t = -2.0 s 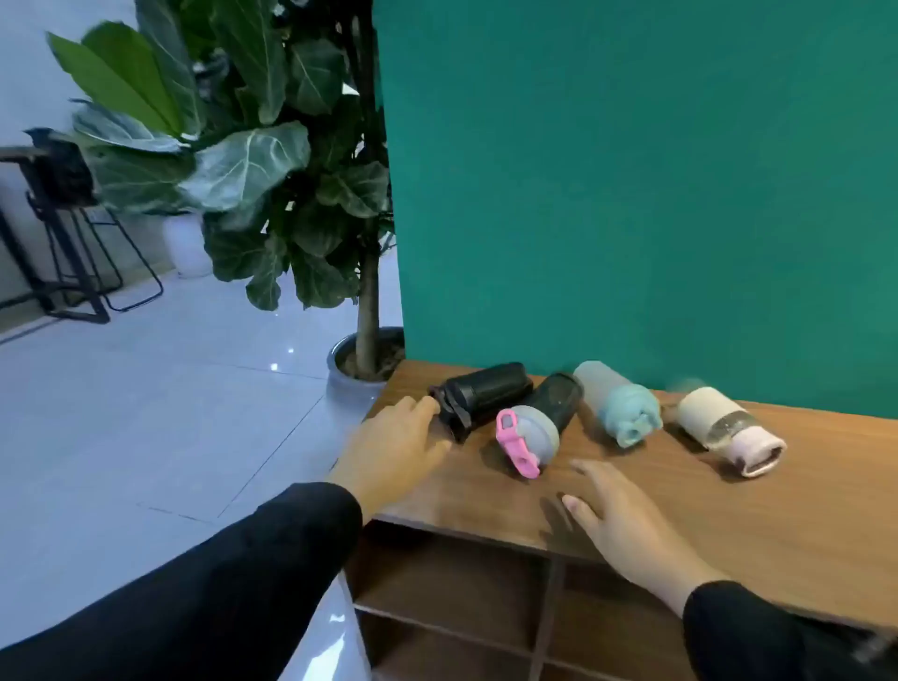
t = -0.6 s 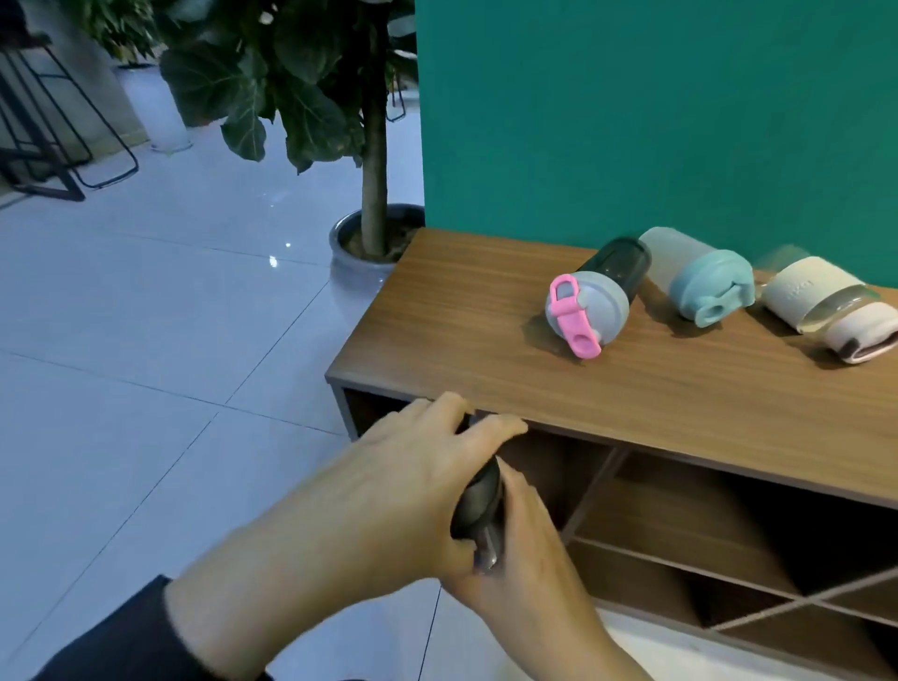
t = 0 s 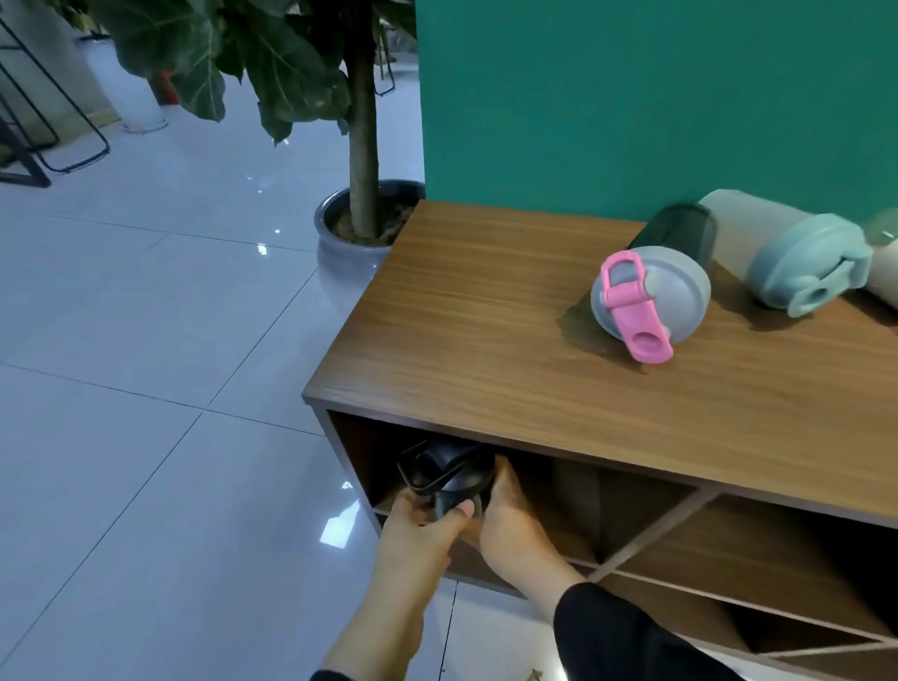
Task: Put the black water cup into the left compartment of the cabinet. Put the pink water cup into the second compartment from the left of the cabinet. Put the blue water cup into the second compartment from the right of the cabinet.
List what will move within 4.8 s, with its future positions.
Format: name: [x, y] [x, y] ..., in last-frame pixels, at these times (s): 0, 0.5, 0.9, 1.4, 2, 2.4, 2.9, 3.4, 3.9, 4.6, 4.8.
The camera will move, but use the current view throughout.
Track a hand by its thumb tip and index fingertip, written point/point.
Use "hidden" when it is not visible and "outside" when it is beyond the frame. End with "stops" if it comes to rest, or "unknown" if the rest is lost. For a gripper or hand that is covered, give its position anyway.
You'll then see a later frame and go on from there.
dark shaker cup with grey and pink lid: [658, 277] [658, 277] [658, 277] [645, 264] [576, 676] [560, 570] [552, 486] stops
frosted shaker cup with blue lid: [783, 250] [783, 250] [783, 250] [783, 250] [783, 250] [783, 250] [783, 250] [783, 250] [783, 250] [787, 231] outside
left hand: [470, 507]/[446, 491] [455, 488]/[433, 460] [473, 525]/[484, 526] [530, 545]/[541, 542] [462, 515]/[539, 546] [489, 513]/[511, 545] [496, 496]/[513, 503] [504, 475]/[516, 483] [537, 499]/[547, 495] [542, 513]/[560, 512] [593, 522]/[647, 575]
right hand: [451, 513]/[484, 458] [456, 492]/[469, 461] [541, 588]/[579, 645] [604, 331]/[639, 246] outside outside/[612, 563] [513, 519]/[573, 466] [512, 506]/[571, 458] [883, 396]/[868, 405] [775, 255]/[888, 209] outside

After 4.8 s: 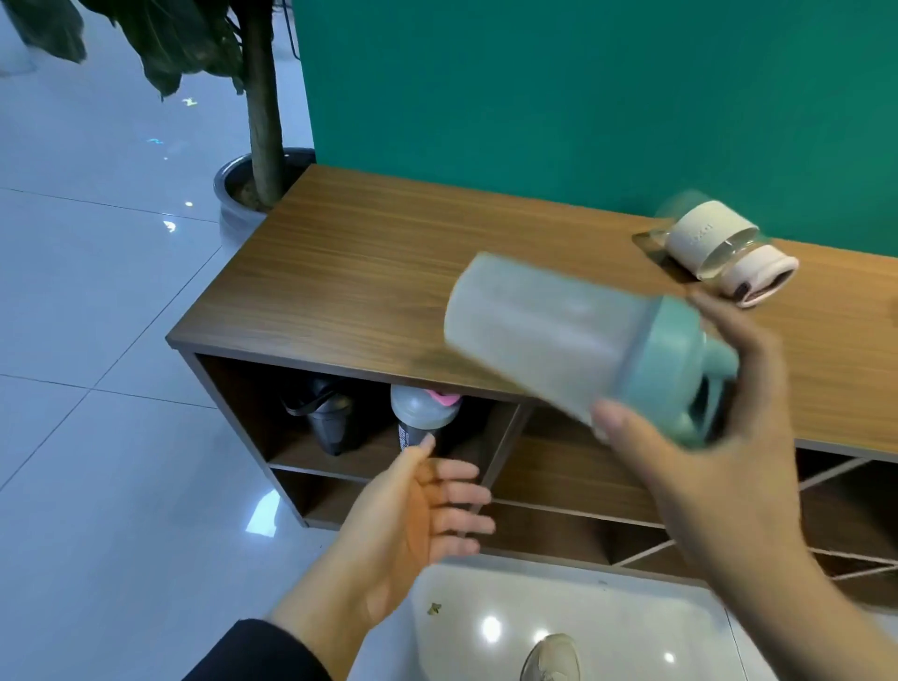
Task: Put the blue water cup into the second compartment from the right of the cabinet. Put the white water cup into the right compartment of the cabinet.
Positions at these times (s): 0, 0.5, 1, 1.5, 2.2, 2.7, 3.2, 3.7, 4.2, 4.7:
frosted shaker cup with blue lid: [589, 351] [601, 558] [567, 450] [559, 442] stops
glass cup with white sleeve and lid: [724, 247] [724, 247] [724, 247] [724, 247] [724, 247] [723, 243] [748, 267] [624, 553] [673, 474] [658, 462]
left hand: [434, 438]/[478, 478] [548, 493]/[555, 535] [499, 479]/[491, 495] [477, 472]/[481, 483] [498, 469]/[503, 481] [506, 470]/[512, 486] [515, 455]/[525, 480] [578, 514]/[579, 527] [580, 523]/[584, 531] [570, 524]/[571, 528]
right hand: [597, 424]/[683, 300] [609, 664]/[674, 522] [545, 461]/[595, 416] [542, 452]/[573, 422] [566, 522]/[573, 549] [719, 266]/[807, 243] [800, 294]/[858, 266] [660, 612]/[697, 515] [657, 474]/[698, 435] [646, 464]/[676, 427]

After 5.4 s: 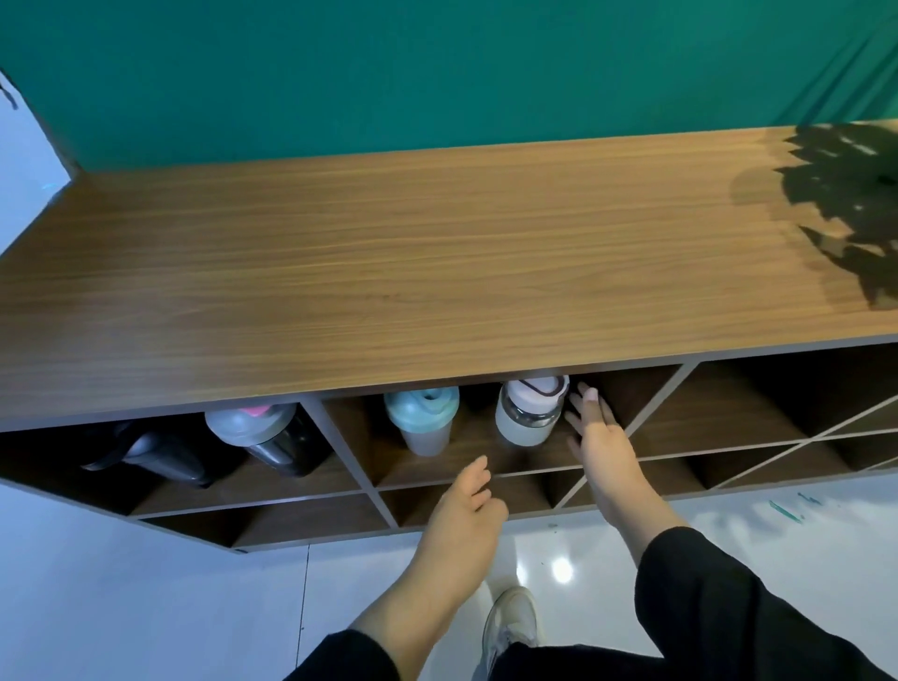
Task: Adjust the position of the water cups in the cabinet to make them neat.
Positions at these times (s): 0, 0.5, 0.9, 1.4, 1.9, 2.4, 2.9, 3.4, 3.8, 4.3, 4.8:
dark shaker cup with grey and pink lid: [262, 434] [262, 434] [262, 434] [262, 434] [262, 434] [262, 434] [262, 434] [265, 430] [281, 427] [285, 425] [285, 422]
left hand: [494, 505]/[484, 454] [534, 439]/[499, 382] [538, 443]/[507, 388] [439, 494]/[430, 469] [420, 456]/[392, 407] [423, 445]/[406, 407] [324, 549]/[341, 548] [232, 482]/[215, 440] [255, 462]/[245, 420] [261, 460]/[253, 414] [130, 489]/[123, 461]
right hand: [592, 383]/[581, 382] [580, 390]/[559, 391] [583, 393]/[567, 401] [506, 454]/[485, 456] [462, 394]/[461, 397] [460, 400]/[448, 402] [399, 541]/[398, 569] [300, 448]/[332, 406] [301, 473]/[331, 421] [297, 478]/[329, 422] [202, 504]/[216, 458]

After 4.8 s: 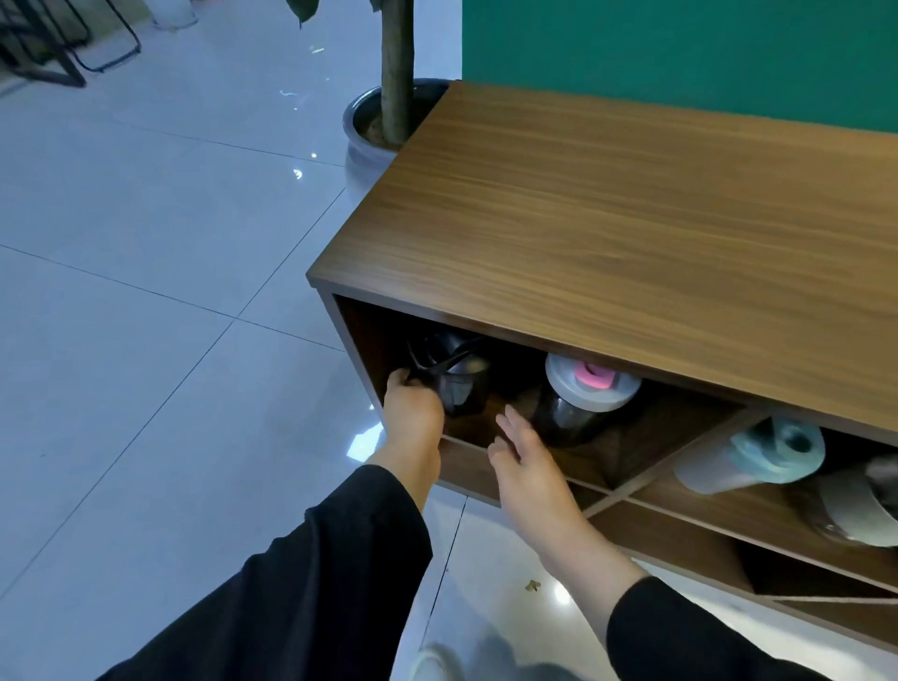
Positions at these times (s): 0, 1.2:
right hand: [497, 445]/[505, 402] [473, 407]/[496, 372]

